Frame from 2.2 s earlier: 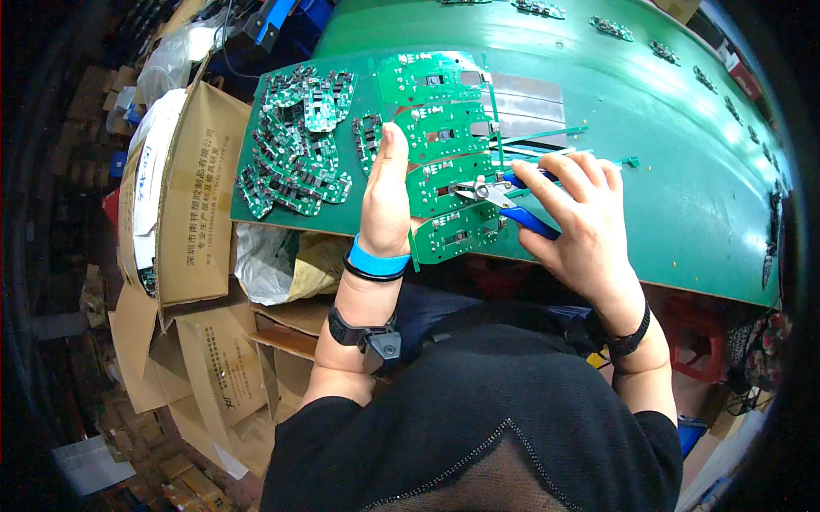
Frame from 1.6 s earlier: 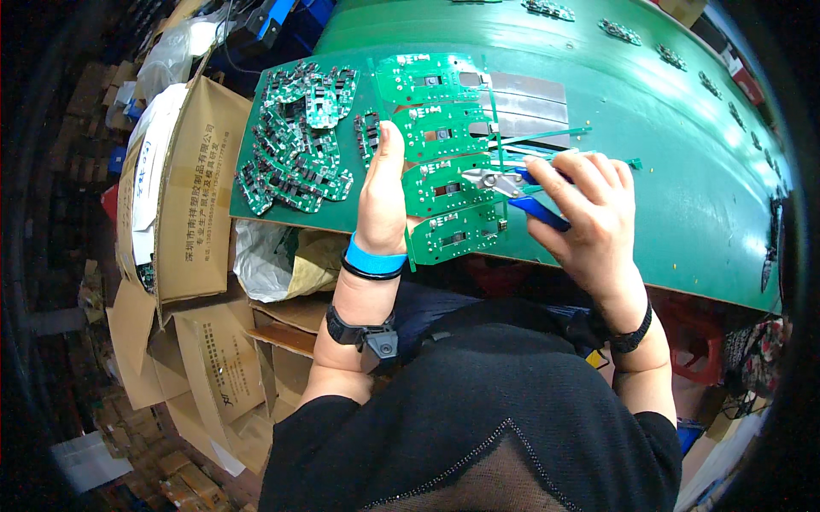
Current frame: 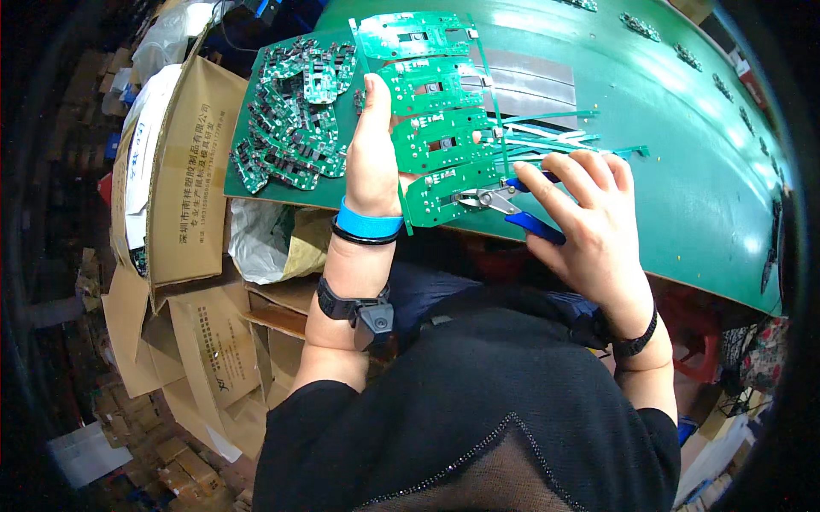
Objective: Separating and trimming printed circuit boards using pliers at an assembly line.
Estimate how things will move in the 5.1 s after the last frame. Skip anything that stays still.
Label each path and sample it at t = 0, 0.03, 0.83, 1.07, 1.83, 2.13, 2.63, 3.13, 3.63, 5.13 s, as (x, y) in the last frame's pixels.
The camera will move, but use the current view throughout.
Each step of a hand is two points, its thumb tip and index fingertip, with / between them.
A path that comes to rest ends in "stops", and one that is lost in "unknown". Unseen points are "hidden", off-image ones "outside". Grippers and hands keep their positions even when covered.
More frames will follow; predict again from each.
blue-handled cutting pliers: (502, 201) (502, 201) (501, 201) (499, 198) (553, 159) (545, 151) (608, 206) stops
green circuit board panel: (433, 118) (433, 118) (431, 116) (429, 115) (415, 129) (442, 170) (450, 181) (490, 200) (511, 31) (510, 47)
left hand: (367, 77)/(435, 62) (368, 77)/(436, 63) (362, 72)/(434, 61) (360, 71)/(432, 61) (348, 92)/(420, 71) (376, 128)/(452, 109) (394, 131)/(472, 121) (424, 117)/(509, 131) (514, 22)/outside (529, 24)/(514, 28)

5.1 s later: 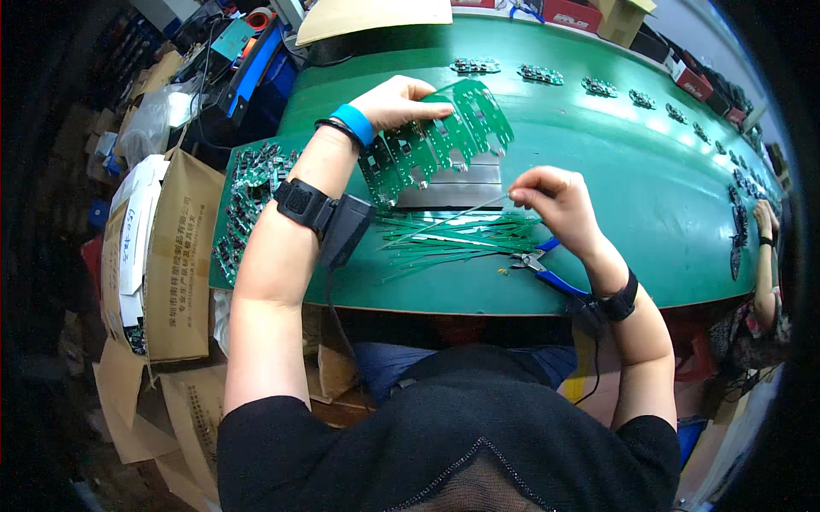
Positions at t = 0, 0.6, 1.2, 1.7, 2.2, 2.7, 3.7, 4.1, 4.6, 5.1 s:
small green circuit board: hidden hidden hidden (399, 93) (349, 81) (348, 76) (348, 76) (367, 73) (374, 72) (380, 71)
small green circuit board: hidden hidden hidden (513, 128) (542, 136) (520, 153) (301, 88) (329, 72) stops
small green circuit board: hidden hidden hidden (548, 165) (572, 180) (553, 193) (538, 216) stops
left hand: (449, 116)/(439, 121) (431, 118)/(436, 126) (435, 116)/(429, 111) (398, 62)/(387, 66) (321, 56)/(323, 68) (525, 135)/(523, 120) (287, 90)/(277, 97) (371, 72)/(370, 66) (379, 74)/(382, 69) (382, 62)/(381, 59)
right hand: (514, 191)/(514, 190) (477, 151)/(476, 134) (466, 116)/(470, 113) (522, 123)/(520, 129) (551, 140)/(548, 142) (535, 153)/(530, 147) (507, 199)/(506, 194) (504, 204)/(501, 198) stops

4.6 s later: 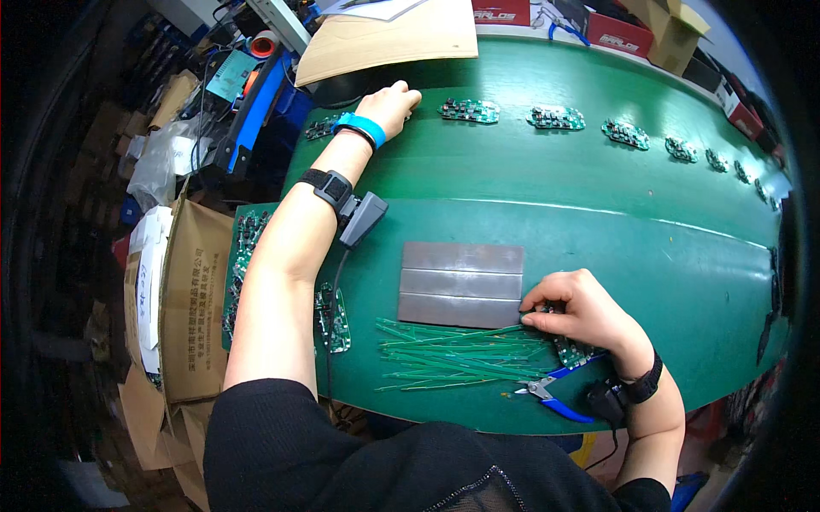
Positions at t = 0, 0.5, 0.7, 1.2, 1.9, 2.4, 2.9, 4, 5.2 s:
blue-handled cutting pliers: (545, 388) (545, 388) (545, 388) (545, 388) (545, 388) (545, 388) (545, 388) (535, 359) (453, 249)
small green circuit board: (398, 115) (406, 114) (405, 118) (405, 132) stops
small green circuit board: (571, 344) (571, 344) (573, 345) (568, 333) (567, 331) (563, 330) (576, 312) (266, 234) (262, 239)
bunch of thin green edge strips: (455, 353) (455, 353) (455, 353) (455, 353) (455, 353) (455, 353) (455, 353) (455, 353) (431, 346)
left hand: (407, 112)/(410, 106) (409, 99)/(407, 95) (418, 132)/(412, 131) (466, 294)/(458, 282) (422, 112)/(422, 104) (445, 117)/(438, 113) (492, 326)/(491, 320) (295, 258)/(288, 237) (463, 399)/(481, 385)
right hand: (530, 322)/(530, 309) (528, 321)/(529, 309) (527, 319)/(527, 308) (531, 292)/(535, 291) (527, 296)/(528, 293) (525, 294)/(525, 292) (551, 255)/(551, 259) (559, 380)/(569, 312) (467, 347)/(470, 308)

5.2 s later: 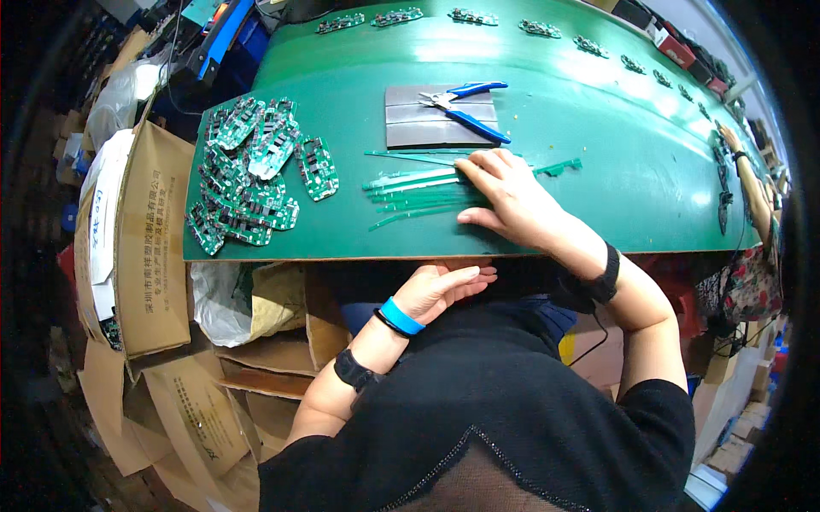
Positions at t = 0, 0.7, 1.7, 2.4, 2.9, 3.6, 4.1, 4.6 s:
bunch of thin green edge strips: (442, 189) (456, 189) (449, 186) (449, 187) (441, 191) (411, 273) (266, 335) hidden
left hand: (473, 268)/(485, 258) (471, 274)/(484, 250) (461, 276)/(470, 244) (460, 278)/(470, 243) (463, 261)/(474, 239) (429, 245)/(456, 243) (258, 316)/(272, 297) (231, 277)/(218, 266)
right hand: (470, 204)/(470, 158) (580, 175)/(566, 140) (528, 183)/(509, 152) (538, 178)/(520, 149) (486, 216)/(480, 165) (467, 290)/(445, 263) (374, 310)/(332, 301) (447, 246)/(427, 227)

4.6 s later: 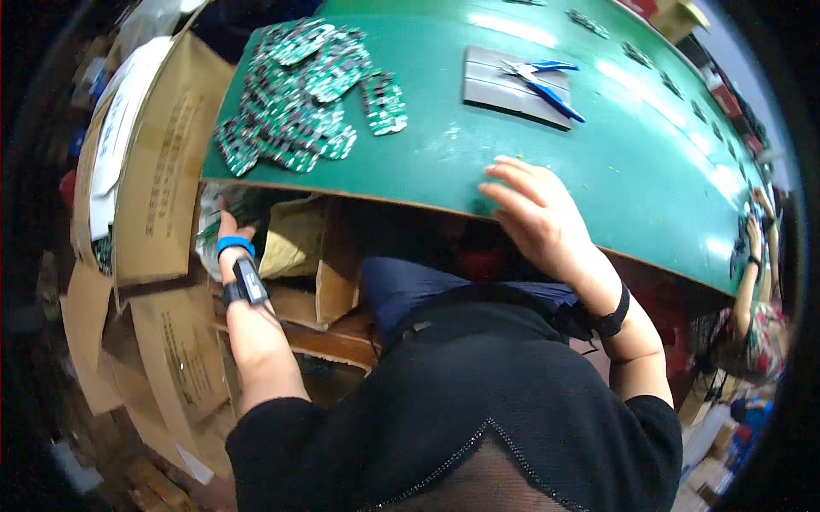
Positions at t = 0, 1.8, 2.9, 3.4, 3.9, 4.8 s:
open cardboard box with orange flap: (314, 369) (314, 369) (309, 375) (322, 406) (328, 413) (345, 391)
left hand: (246, 209)/(234, 195) (266, 207)/(261, 188) (309, 304)/(291, 316) (387, 406)/(361, 389) (277, 353)/(301, 343) (365, 341)/(373, 344)
right hand: (505, 214)/(494, 189) (397, 232)/(379, 237) (357, 198)/(336, 199) (338, 240)/(318, 248) (392, 168)/(373, 169) (357, 298)/(342, 302)

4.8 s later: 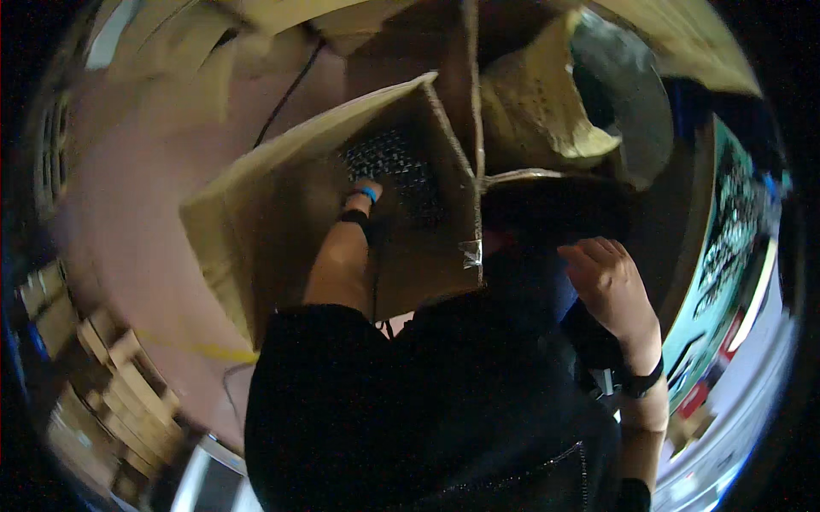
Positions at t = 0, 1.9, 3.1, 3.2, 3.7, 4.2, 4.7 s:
right hand: (577, 271)/(572, 252) (610, 395)/(640, 399) (599, 442)/(631, 430) (600, 444)/(631, 434) (597, 450)/(631, 435) (596, 445)/(628, 439) (592, 456)/(623, 443)

